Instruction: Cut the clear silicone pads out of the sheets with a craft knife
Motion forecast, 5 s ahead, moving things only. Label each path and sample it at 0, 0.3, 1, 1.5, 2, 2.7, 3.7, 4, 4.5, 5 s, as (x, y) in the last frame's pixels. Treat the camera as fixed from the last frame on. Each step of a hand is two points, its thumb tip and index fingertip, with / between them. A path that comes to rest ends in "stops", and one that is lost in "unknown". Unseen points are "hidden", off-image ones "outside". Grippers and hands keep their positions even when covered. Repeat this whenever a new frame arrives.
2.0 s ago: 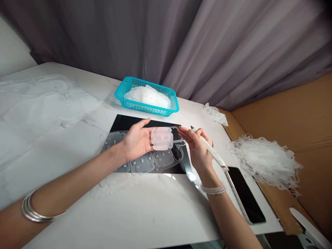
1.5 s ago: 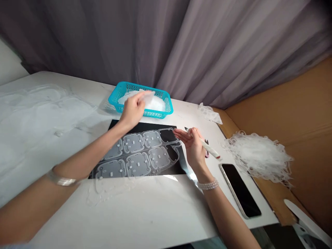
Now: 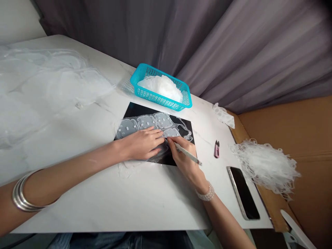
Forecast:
white craft knife: (185, 151) (185, 164) (224, 139) (228, 146) (201, 151) (193, 148) (200, 144) (261, 176) (272, 174) (272, 174)
clear silicone pad sheet: (145, 133) (146, 134) (152, 134) (158, 137) (153, 138) (150, 137) (153, 129) (170, 125) stops
clear silicone pad: (172, 133) (172, 133) (194, 131) (197, 131) (173, 136) (173, 140) (202, 155) (212, 147) (228, 147) (236, 152)
left hand: (161, 150)/(167, 145) (161, 150)/(168, 146) (160, 149)/(168, 143) (180, 124)/(179, 135) (177, 137)/(173, 139) (178, 137)/(176, 140) (203, 155)/(204, 159) (208, 144)/(207, 144) (216, 145)/(213, 146) (223, 148)/(217, 145)
right hand: (170, 140)/(165, 142) (172, 148)/(167, 148) (207, 131)/(204, 129) (210, 132)/(200, 126) (184, 137)/(195, 140) (184, 135)/(184, 142) (193, 134)/(199, 139) (220, 140)/(236, 157) (227, 151)/(256, 175) (228, 152)/(256, 176)

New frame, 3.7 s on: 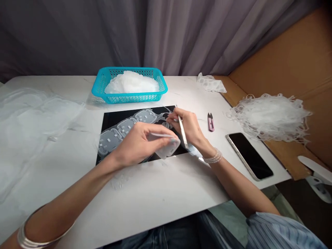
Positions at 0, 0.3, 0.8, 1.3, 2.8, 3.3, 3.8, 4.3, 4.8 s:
white craft knife: (182, 127) (229, 144) (231, 141) (231, 140) (239, 102) (151, 121) (143, 126) (145, 131) (182, 102)
clear silicone pad sheet: (129, 133) (132, 125) (132, 125) (132, 125) (134, 136) (131, 146) (129, 149) (128, 151) (131, 145)
clear silicone pad: (166, 145) (161, 137) (165, 133) (170, 136) hidden hidden hidden hidden hidden
clear silicone pad: (146, 116) (146, 116) (146, 116) (146, 116) (146, 116) (146, 116) (146, 116) (146, 116) (169, 106)
left hand: (176, 141)/(180, 144) (169, 131)/(173, 129) (171, 130)/(172, 131) (175, 131)/(170, 131) (142, 140)/(144, 127) (135, 142)/(135, 130) (133, 142)/(134, 132) (133, 143)/(133, 130) (133, 143)/(135, 127)
right hand: (172, 121)/(178, 123) (180, 121)/(205, 131) (182, 132)/(221, 145) (183, 133)/(221, 147) (235, 81)/(210, 88) (133, 122)/(134, 125) (132, 125)/(132, 131) (131, 127)/(127, 124) (167, 100)/(164, 102)

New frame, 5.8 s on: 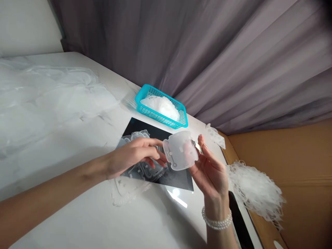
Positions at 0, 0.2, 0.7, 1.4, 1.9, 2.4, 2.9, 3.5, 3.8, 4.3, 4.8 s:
white craft knife: (199, 149) (198, 149) (215, 166) (210, 163) (206, 171) (204, 163) (202, 114) (181, 146) (204, 144) (192, 161) (171, 168)
clear silicone pad sheet: (141, 163) (141, 163) (141, 163) (141, 163) (141, 163) (141, 163) (140, 158) (142, 158) (148, 154) (146, 149) (143, 149)
clear silicone pad: (180, 150) (178, 150) (161, 150) (164, 152) (157, 152) (159, 161) (177, 101) hidden hidden hidden hidden
left hand: (160, 152)/(170, 154) (167, 149)/(173, 154) (159, 134)/(170, 143) (157, 133)/(174, 146) (161, 143)/(168, 141) (162, 152)/(168, 142) (138, 135)/(146, 126) (158, 131)/(156, 132) (178, 123)/(178, 116) (147, 171)/(151, 160) (146, 173)/(149, 163)
right hand: (201, 144)/(199, 136) (202, 145)/(200, 137) (225, 145)/(193, 142) (212, 143)/(190, 142) (213, 144)/(181, 145) (205, 143)/(184, 145) (203, 111)/(194, 104) (182, 133)/(170, 133) (205, 137)/(197, 133) (180, 148)/(172, 149) (155, 159)/(150, 159)

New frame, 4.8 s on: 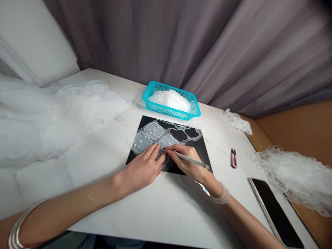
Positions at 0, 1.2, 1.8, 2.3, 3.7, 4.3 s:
white craft knife: (186, 158) (182, 177) (262, 157) (216, 153) (220, 154) (211, 157)
clear silicone pad: (169, 142) (168, 141) (226, 143) (184, 152) (172, 157) (172, 162)
left hand: (162, 165)/(164, 155) (161, 165)/(161, 152) (161, 159)/(162, 155) (171, 151)/(179, 159) (167, 156)/(178, 149) (164, 150)/(180, 153)
right hand: (168, 151)/(164, 151) (164, 158)/(158, 151) (243, 141)/(245, 138) (207, 144)/(194, 137) (226, 139)/(204, 137) (212, 141)/(192, 141)

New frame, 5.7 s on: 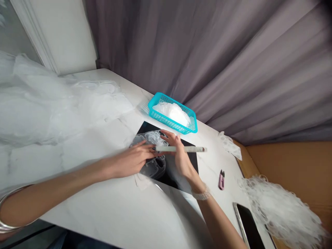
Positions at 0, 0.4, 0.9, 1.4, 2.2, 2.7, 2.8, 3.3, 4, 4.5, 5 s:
white craft knife: hidden (185, 138) (178, 147) (162, 149) (145, 163) (239, 171) (236, 170) (215, 157) (213, 166) (210, 177) (215, 169)
clear silicone pad sheet: (151, 152) (149, 149) (149, 155) (149, 156) (155, 148) (146, 159) (146, 158) (150, 160) (156, 143) stops
clear silicone pad: hidden (153, 139) (153, 139) (153, 139) (151, 136) (211, 158) (206, 156) (190, 152) (180, 156) (169, 152) (170, 158)
left hand: (144, 157)/(161, 157) (148, 167)/(162, 168) (142, 152)/(147, 144) (140, 153)/(143, 147) (137, 155)/(140, 150) (137, 154)/(142, 151) (139, 154)/(142, 151) (171, 139)/(166, 144) (175, 149)/(179, 154) (171, 147)/(178, 150) (167, 146)/(179, 152)

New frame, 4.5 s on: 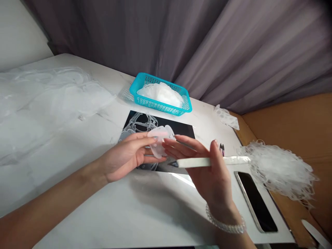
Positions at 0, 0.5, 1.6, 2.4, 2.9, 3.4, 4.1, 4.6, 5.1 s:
white craft knife: (210, 162) (215, 149) (223, 150) (207, 107) (188, 129) (217, 136) (177, 141) (167, 147) (169, 150)
clear silicone pad sheet: (139, 135) (139, 135) (139, 135) (136, 147) (142, 149) (158, 142) (160, 140) (153, 135) (155, 134)
clear silicone pad: (161, 140) (165, 146) (164, 153) hidden hidden hidden hidden hidden hidden
left hand: (160, 136)/(170, 137) (156, 136)/(171, 139) (160, 149)/(173, 143) (126, 120)/(134, 112) (147, 120)/(154, 121) (156, 125)/(165, 122) (150, 157)/(154, 141) (146, 156)/(150, 141) (144, 153)/(149, 139)
right hand: (213, 137)/(178, 137) (217, 129)/(194, 129) (222, 130)/(198, 133) (205, 98)/(195, 94) (182, 116)/(170, 121) (209, 121)/(193, 123) (158, 134)/(155, 135) (150, 137)/(147, 140) (153, 140)/(150, 144)

